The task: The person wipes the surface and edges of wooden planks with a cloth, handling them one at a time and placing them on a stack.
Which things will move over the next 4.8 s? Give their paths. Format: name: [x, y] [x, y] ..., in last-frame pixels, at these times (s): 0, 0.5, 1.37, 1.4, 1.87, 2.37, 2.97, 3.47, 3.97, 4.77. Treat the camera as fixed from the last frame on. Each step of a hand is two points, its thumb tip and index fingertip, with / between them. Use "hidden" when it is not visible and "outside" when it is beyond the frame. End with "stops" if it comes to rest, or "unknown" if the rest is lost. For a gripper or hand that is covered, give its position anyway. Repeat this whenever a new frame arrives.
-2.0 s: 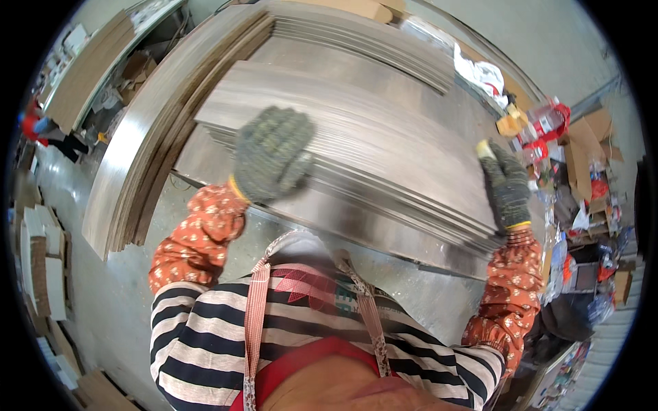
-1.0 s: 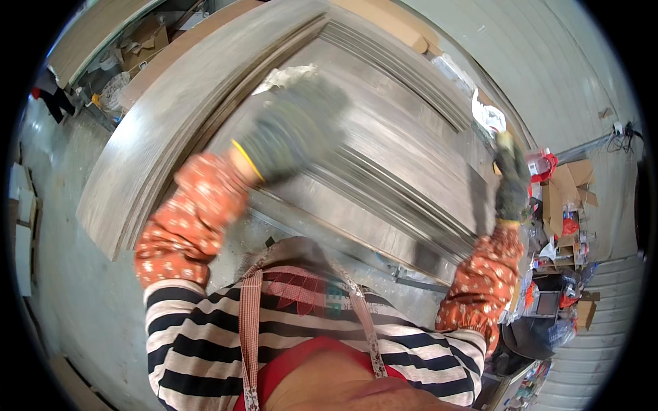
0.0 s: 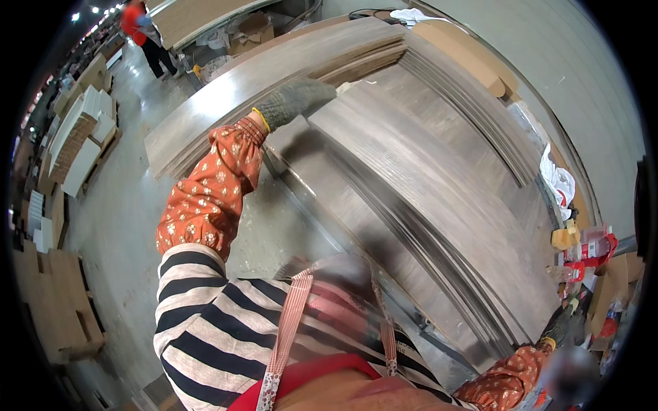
grey-brown wooden plank: [447, 195] [455, 184] [447, 175] [449, 175] [457, 199] [486, 177] [488, 202] [449, 193] [459, 218] [459, 175]
crumpled off-white cloth: [347, 87] [356, 93] [338, 84] [343, 84] [310, 130] stops
yellow sanding sponge: [572, 304] [572, 291] [571, 265] [573, 270] hidden hidden [581, 336] [490, 278] [334, 148] [556, 299]
left hand: [330, 101]/[331, 96] [371, 108]/[370, 91] [349, 90]/[349, 87] [345, 89]/[346, 84] [345, 101]/[350, 94] [318, 19]/[322, 27] [332, 86]/[344, 70] [333, 106]/[350, 104] [333, 104]/[350, 100] [327, 88]/[327, 91]
right hand: [579, 328]/[585, 334] [575, 284]/[587, 283] [569, 268]/[582, 268] [571, 273]/[583, 272] [574, 300]/[576, 303] [586, 298]/[592, 306] [579, 338]/[583, 340] [482, 296]/[498, 279] [341, 176]/[346, 147] [552, 306]/[560, 297]

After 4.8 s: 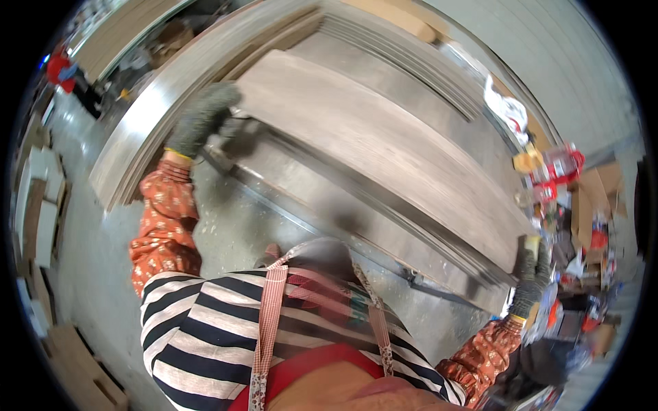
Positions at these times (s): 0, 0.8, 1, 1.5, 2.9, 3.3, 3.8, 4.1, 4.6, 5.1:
grey-brown wooden plank: [396, 144] [310, 109] [320, 109] [348, 125] [330, 112] [430, 152] [395, 135] [447, 161] [394, 140] [318, 115]
yellow sanding sponge: [532, 245] [284, 35] [300, 42] [489, 174] [311, 42] [311, 51] [569, 241] [577, 222] [554, 221] [473, 118]
left hand: [230, 91]/[234, 91] [268, 109]/[269, 108] [275, 111]/[276, 111] [232, 99]/[241, 88] [222, 97]/[240, 64] [200, 91]/[208, 59] [179, 93]/[176, 64] [168, 74]/[165, 55] [165, 99]/[173, 90] [218, 88]/[224, 82]
right hand: [528, 252]/[535, 241] [285, 41]/[284, 31] [302, 50]/[309, 34] [486, 186]/[495, 177] [316, 94]/[314, 44] [321, 103]/[318, 38] [568, 245]/[576, 247] [575, 228]/[579, 224] [556, 226]/[561, 218] [475, 124]/[480, 114]

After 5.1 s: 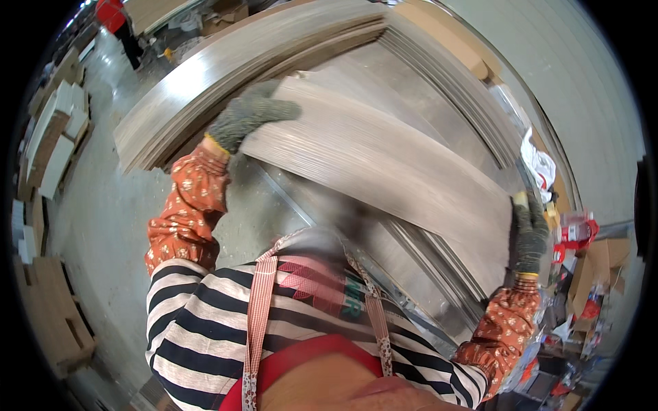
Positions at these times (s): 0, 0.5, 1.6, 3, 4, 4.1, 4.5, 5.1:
grey-brown wooden plank: [396, 170] [364, 173] [416, 181] [432, 189] [419, 157] [431, 134] [283, 76] [216, 56]
crumpled off-white cloth: [316, 89] [316, 89] [306, 84] [482, 175] hidden hidden hidden hidden
yellow sanding sponge: [520, 199] [289, 90] [508, 163] [473, 113] [471, 272] [461, 223] [310, 103] [244, 45]
left hand: [294, 108]/[294, 95] [317, 145]/[327, 110] [310, 81]/[316, 77] [283, 67]/[274, 37] [248, 79]/[255, 64] [254, 72]/[261, 64] [104, 164]/[109, 151] [114, 156]/[113, 150]
right hand: [521, 207]/[527, 196] [296, 89]/[297, 71] [509, 168]/[513, 161] [470, 128]/[487, 112] [482, 273]/[492, 246] [470, 237]/[482, 202] [309, 105]/[326, 64] [256, 41]/[249, 39]

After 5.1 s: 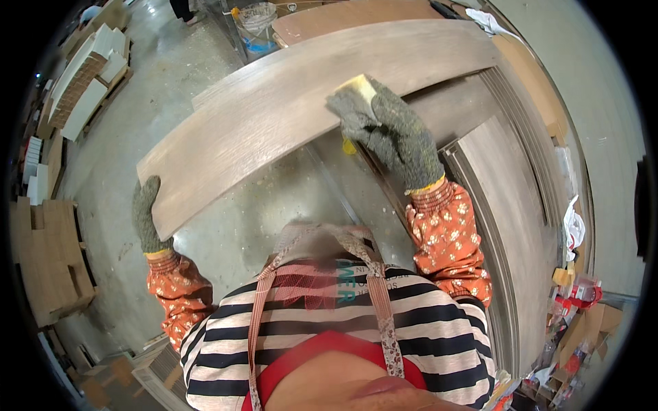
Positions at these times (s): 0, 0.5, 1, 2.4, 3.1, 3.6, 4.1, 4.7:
grey-brown wooden plank: [308, 92] [311, 56] [441, 91] stops
grey-brown wooden plank: [519, 231] [519, 231] [519, 231] [502, 285] [515, 347] [517, 347] [522, 321] [517, 286]
yellow sanding sponge: [355, 95] [375, 208] [504, 307] [503, 330] [510, 379] [507, 399] [547, 347] [544, 299]
left hand: [156, 190]/[153, 177] [173, 160]/[161, 138] [446, 148]/[445, 110] [479, 154]/[486, 128] [518, 311]/[538, 305] [515, 311]/[535, 301] [507, 297]/[530, 281] [483, 229]/[500, 215]
right hand: [378, 104]/[359, 82] [368, 235]/[383, 196] [493, 313]/[519, 310] [488, 339]/[506, 329] [500, 383]/[513, 382] [503, 402]/[509, 401] [546, 350]/[552, 346] [542, 305]/[549, 297]

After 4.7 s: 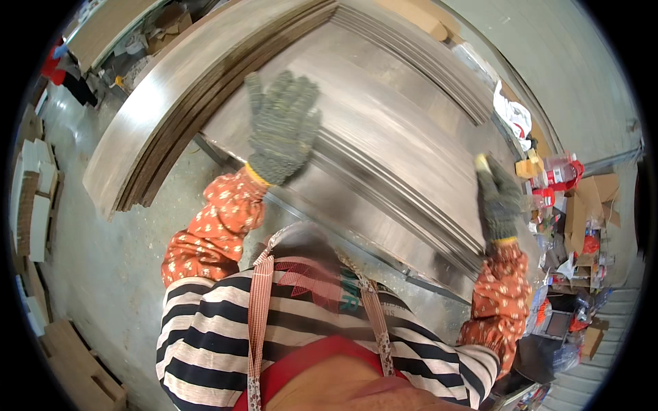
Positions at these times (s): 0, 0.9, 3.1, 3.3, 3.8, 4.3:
grey-brown wooden plank: [406, 149] [391, 151] [343, 78] [346, 70] [395, 122] [454, 147]
yellow sanding sponge: [482, 163] [262, 61] [313, 90] [203, 50] [477, 197] [538, 260]
left hand: [312, 112]/[317, 90] [327, 148]/[339, 125] [247, 25]/[253, 12] [239, 31]/[253, 19] [243, 25]/[253, 13] [383, 121]/[416, 107]
right hand: [483, 169]/[488, 159] [268, 69]/[264, 54] [319, 111]/[317, 69] [212, 70]/[211, 42] [474, 222]/[490, 198] [535, 268]/[542, 267]

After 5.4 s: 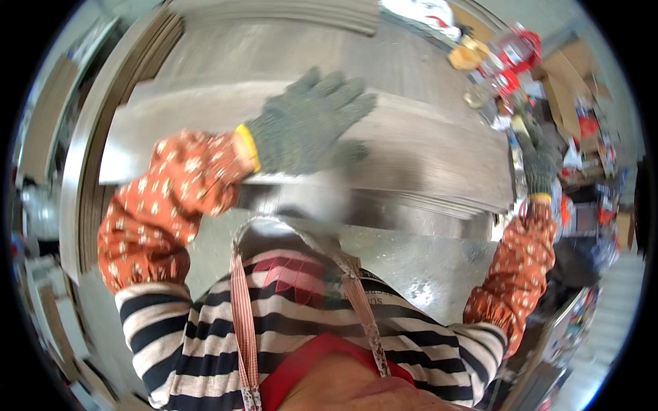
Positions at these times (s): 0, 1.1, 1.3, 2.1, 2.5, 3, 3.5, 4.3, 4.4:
grey-brown wooden plank: [329, 139] [135, 145] [151, 134] [151, 127] [156, 142] [131, 130] [254, 90] [208, 91] [168, 88]
yellow sanding sponge: [519, 125] [104, 114] [96, 170] [238, 25] [234, 68] [115, 77] [121, 89] [282, 143] [239, 123]
left hand: [358, 144]/[372, 95] [123, 158]/[132, 151] [144, 167]/[139, 156] [113, 149]/[117, 137] [92, 165]/[105, 146] [84, 168]/[87, 144] [82, 167]/[77, 145] [70, 174]/[72, 163] [74, 172]/[80, 162]
right hand: [514, 123]/[519, 119] [106, 118]/[108, 103] [100, 166]/[91, 155] [238, 61]/[231, 31] [234, 95]/[254, 64] [128, 115]/[115, 86] [148, 112]/[126, 83] [290, 139]/[301, 100] [235, 132]/[242, 93]

